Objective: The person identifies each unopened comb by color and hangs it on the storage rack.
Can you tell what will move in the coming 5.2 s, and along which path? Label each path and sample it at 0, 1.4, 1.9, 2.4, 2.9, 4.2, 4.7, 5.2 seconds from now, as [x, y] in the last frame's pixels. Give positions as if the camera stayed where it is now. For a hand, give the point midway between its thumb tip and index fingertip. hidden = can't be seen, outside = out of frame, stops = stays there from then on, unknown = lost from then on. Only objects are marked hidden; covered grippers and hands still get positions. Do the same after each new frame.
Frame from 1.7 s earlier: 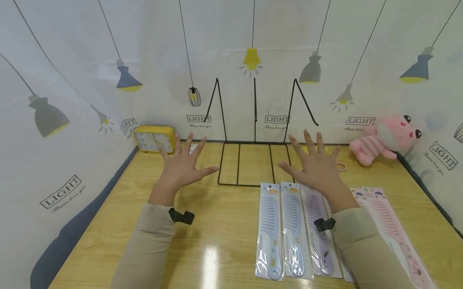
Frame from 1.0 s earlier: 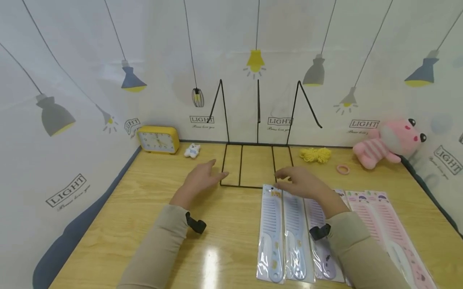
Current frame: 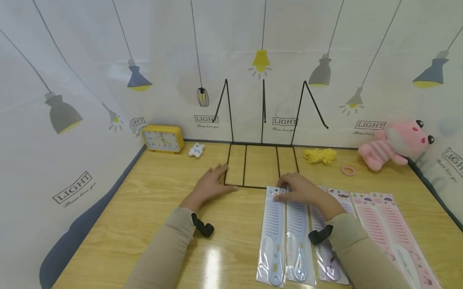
blue comb in clear packaging: [273, 234] [273, 216] [249, 165] [230, 157] [241, 161] [230, 159] [226, 156] [230, 149]
right hand: [275, 190] [278, 167] [255, 136] [240, 122] [249, 116] [221, 125] [219, 124] [222, 117]

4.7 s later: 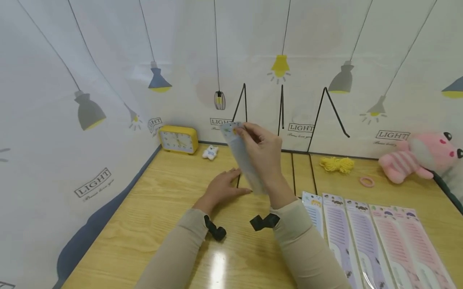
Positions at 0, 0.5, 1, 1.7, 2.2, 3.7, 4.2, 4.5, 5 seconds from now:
blue comb in clear packaging: [243, 161] [246, 154] [242, 140] [234, 138] stops
blue comb in clear packaging: [317, 225] [317, 225] [317, 225] [317, 225] [317, 225] [314, 243] [314, 244] [315, 245] [318, 230]
right hand: [237, 128] [240, 121] [242, 113] [247, 121] [285, 161] [311, 197] [312, 198] [311, 200] [320, 184]

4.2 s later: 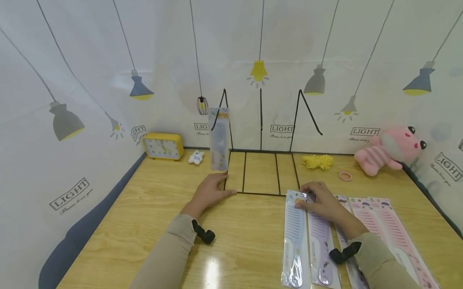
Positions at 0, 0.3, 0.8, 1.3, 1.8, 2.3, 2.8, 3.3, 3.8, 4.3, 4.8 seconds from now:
blue comb in clear packaging: [295, 237] [296, 238] [298, 223] [297, 225] [291, 214] [275, 171] [243, 164] [228, 164] [225, 164] stops
right hand: [295, 195] [295, 197] [302, 181] [303, 183] [301, 170] [290, 127] [247, 130] [227, 132] [223, 133] stops

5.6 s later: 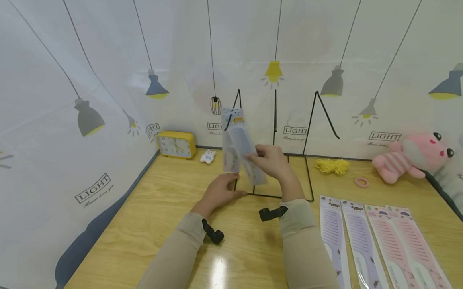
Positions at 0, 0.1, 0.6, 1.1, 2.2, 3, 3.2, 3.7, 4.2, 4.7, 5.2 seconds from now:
blue comb in clear packaging: [245, 151] [245, 149] [243, 145] [239, 144] [232, 143] stops
right hand: [248, 156] [248, 154] [247, 152] [243, 152] [240, 153] [257, 154] [271, 162] [318, 180] [334, 188] [330, 191] [327, 195]

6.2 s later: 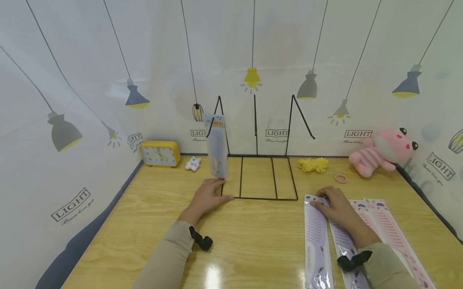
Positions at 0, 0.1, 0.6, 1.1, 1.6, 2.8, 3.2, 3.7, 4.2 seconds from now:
purple comb in clear packaging: [317, 241] [317, 240] [318, 242] [316, 241] [316, 239] [290, 221] [294, 219] [296, 217] [294, 221]
right hand: [311, 197] [311, 196] [312, 195] [310, 196] [312, 195] [309, 188] [312, 186] [317, 183] [315, 183]

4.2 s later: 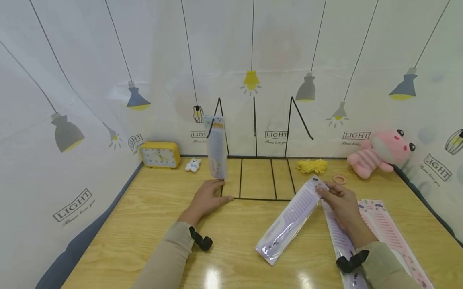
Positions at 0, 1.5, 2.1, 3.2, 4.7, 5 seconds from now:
purple comb in clear packaging: [293, 219] [264, 166] [258, 169] [252, 166] [253, 164] [256, 156]
right hand: [314, 184] [268, 137] [261, 139] [256, 138] [258, 148] [259, 143]

